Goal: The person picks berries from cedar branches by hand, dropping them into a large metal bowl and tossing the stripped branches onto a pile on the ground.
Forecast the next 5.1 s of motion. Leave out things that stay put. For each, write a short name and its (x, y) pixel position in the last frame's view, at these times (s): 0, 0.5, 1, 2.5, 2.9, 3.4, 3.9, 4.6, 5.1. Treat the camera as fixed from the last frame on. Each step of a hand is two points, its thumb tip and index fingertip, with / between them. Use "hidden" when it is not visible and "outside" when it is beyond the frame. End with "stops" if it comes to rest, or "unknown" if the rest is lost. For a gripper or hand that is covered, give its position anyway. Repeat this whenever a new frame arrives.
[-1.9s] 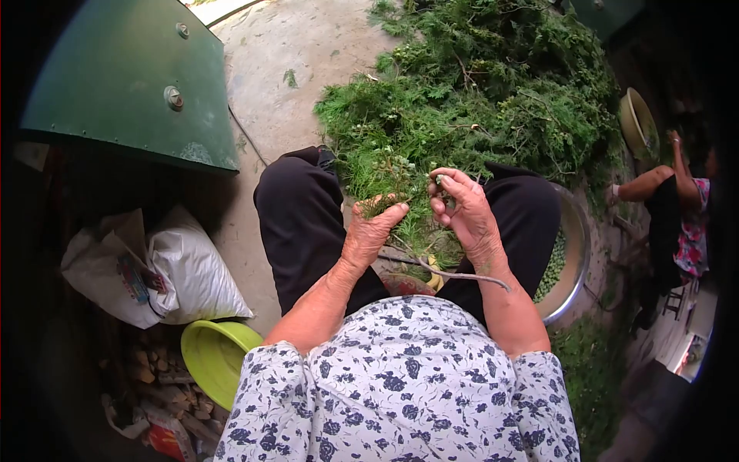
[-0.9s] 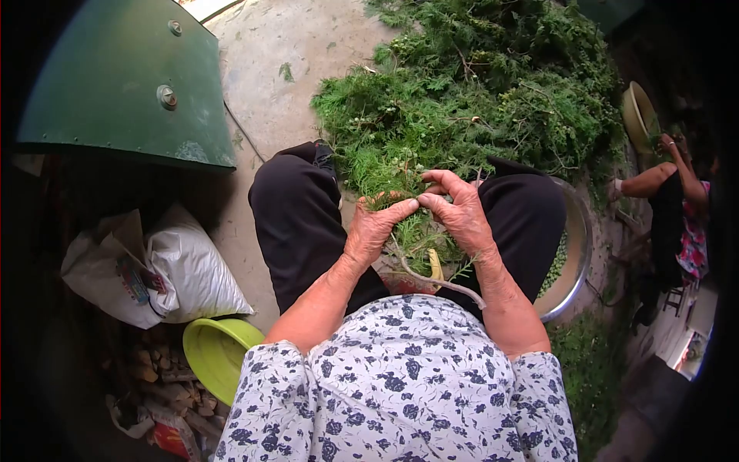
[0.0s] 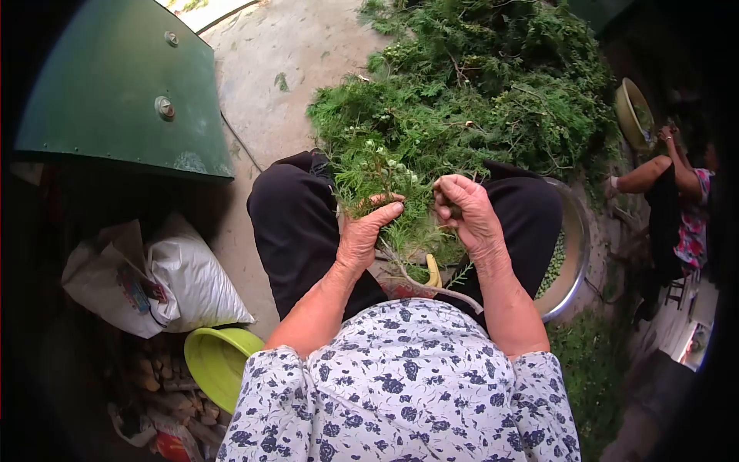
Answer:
left hand: (400, 207)/(398, 197) (399, 206)/(396, 192) (403, 203)/(399, 192) (395, 198)/(392, 185) (399, 200)/(399, 185) (389, 191)/(394, 183) (391, 194)/(388, 179) (406, 206)/(405, 197) (404, 204)/(404, 195)
right hand: (440, 187)/(434, 188) (413, 202)/(414, 204) (407, 214)/(409, 213) (428, 191)/(420, 172) (419, 196)/(417, 172) (415, 194)/(413, 174) (442, 172)/(424, 169) (413, 194)/(411, 198) (418, 193)/(411, 200)

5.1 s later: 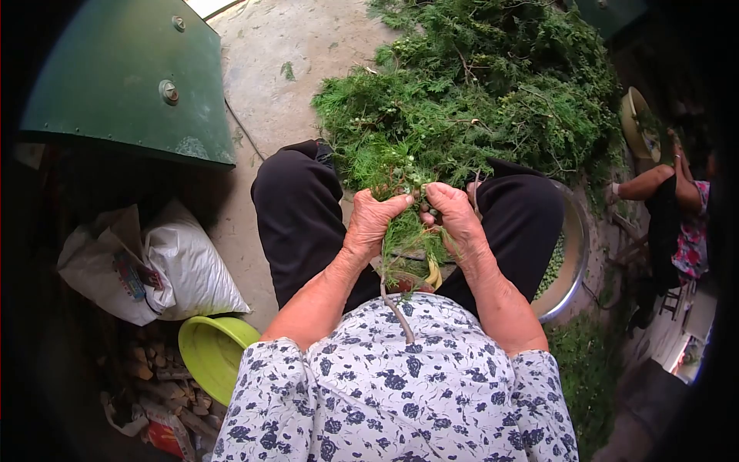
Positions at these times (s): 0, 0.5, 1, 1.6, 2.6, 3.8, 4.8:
right hand: (426, 186)/(418, 192) (435, 185)/(424, 180) (430, 186)/(415, 181) (445, 174)/(438, 170) (446, 173)/(437, 174) (430, 179)/(424, 181) (423, 187)/(421, 178)

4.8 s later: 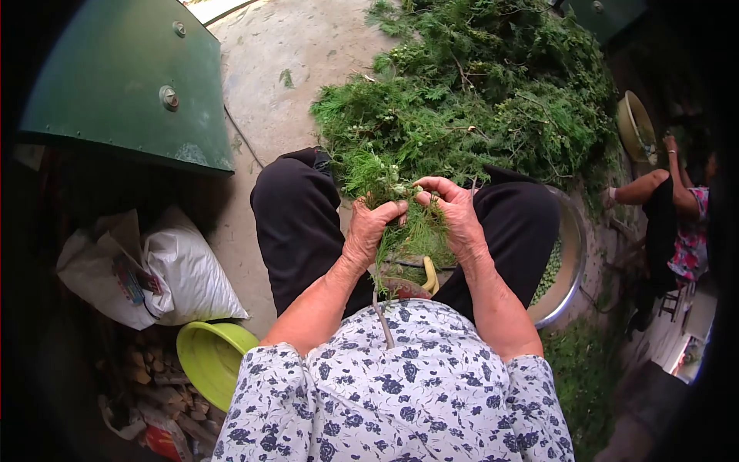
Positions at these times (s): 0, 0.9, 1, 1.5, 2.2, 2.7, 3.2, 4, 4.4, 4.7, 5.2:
left hand: (405, 205)/(405, 201) (411, 202)/(410, 198) (413, 201)/(411, 198) (400, 193)/(394, 187) (407, 198)/(403, 202) (396, 198)/(399, 190) (405, 204)/(412, 214) (403, 204)/(408, 201) (394, 202)/(401, 200) stops
right hand: (419, 195)/(417, 186) (416, 204)/(423, 194) (420, 199)/(427, 191) (422, 194)/(424, 184) (563, 187)/(562, 176) (581, 254)/(583, 247) (457, 194)/(457, 176) (420, 193)/(426, 184) (419, 201)/(421, 186) (410, 205)/(412, 179) (412, 215)/(416, 168)

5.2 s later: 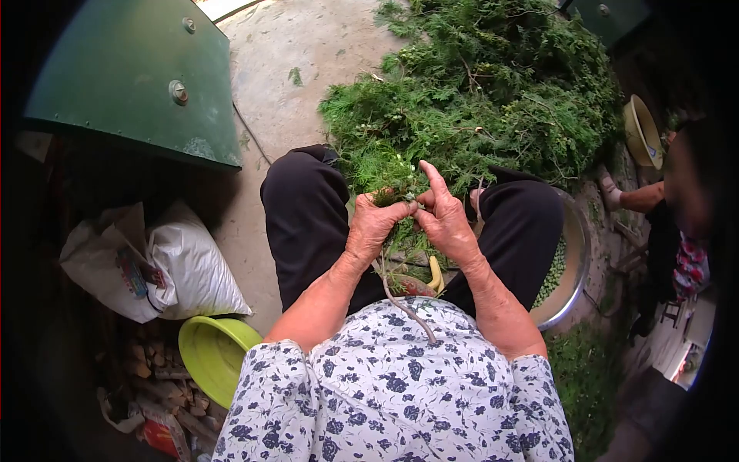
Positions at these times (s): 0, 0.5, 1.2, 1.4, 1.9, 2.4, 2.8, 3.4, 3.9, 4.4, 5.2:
cedar branch with berries: (391, 192) (391, 194) (389, 190) (391, 190) (397, 192) (389, 191) (397, 192) (396, 190) (389, 190) (424, 204) (424, 208)
left hand: (415, 202)/(412, 191) (410, 202)/(411, 194) (405, 196)/(411, 195) (406, 194)/(413, 193) (414, 200)/(419, 198) (407, 197)/(411, 202) (410, 205)/(406, 211) (412, 195)/(415, 195) (405, 190)/(406, 185) (445, 213)/(440, 182) (450, 224)/(442, 191)
right hand: (420, 211)/(425, 164) (417, 203)/(414, 190) (428, 194)/(425, 187) (435, 186)/(429, 180) (421, 197)/(423, 187) (444, 184)/(445, 182) (420, 198)/(420, 196) (460, 177)/(449, 176) (582, 212)/(583, 199) (497, 207)/(487, 191) (468, 210)/(457, 195)

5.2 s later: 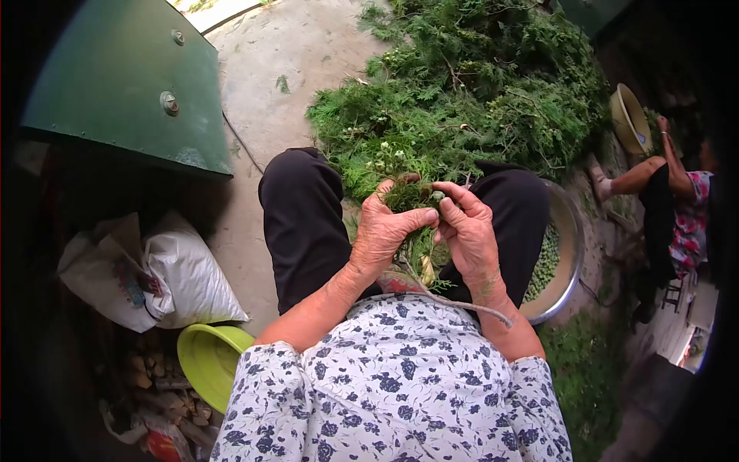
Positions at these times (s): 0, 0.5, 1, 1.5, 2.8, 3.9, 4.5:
cedar branch with berries: (404, 200) (405, 205) (389, 211) (416, 203) (434, 181) (432, 204) (419, 203)
left hand: (431, 213)/(422, 182) (432, 219)/(432, 198) (417, 225)/(411, 204) (441, 212)/(434, 192) (441, 178)/(442, 176) (437, 203)/(441, 198) (423, 198)/(428, 198)
right hand: (448, 198)/(437, 185) (452, 203)/(440, 190) (444, 209)/(435, 194) (456, 196)/(453, 180) (575, 251)/(582, 237) (457, 199)/(449, 195) (457, 196)/(452, 187)

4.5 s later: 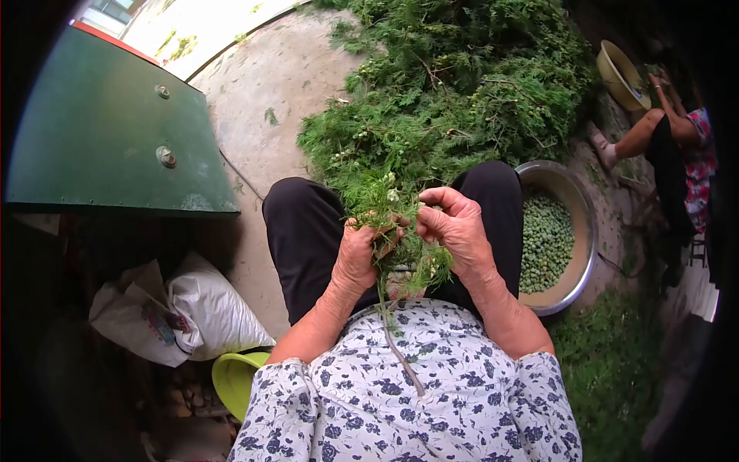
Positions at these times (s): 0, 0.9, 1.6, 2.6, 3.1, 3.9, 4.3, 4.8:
cedar branch with berries: (386, 222) (390, 215) (391, 219) (396, 228) (396, 229) (401, 223) (373, 212) (386, 214)
left hand: (387, 217)/(396, 215) (394, 219)/(389, 235) (389, 216)/(394, 210) (397, 233)/(399, 227) (396, 229)/(401, 226) (411, 221)/(411, 222) (385, 208)/(390, 212) (395, 208)/(394, 202)
right hand: (421, 209)/(417, 200) (420, 197)/(416, 192) (428, 190)/(417, 187) (421, 189)/(406, 198) (424, 185)/(414, 199) (469, 188)/(455, 189) (574, 205)/(576, 197) (586, 232)/(594, 220)

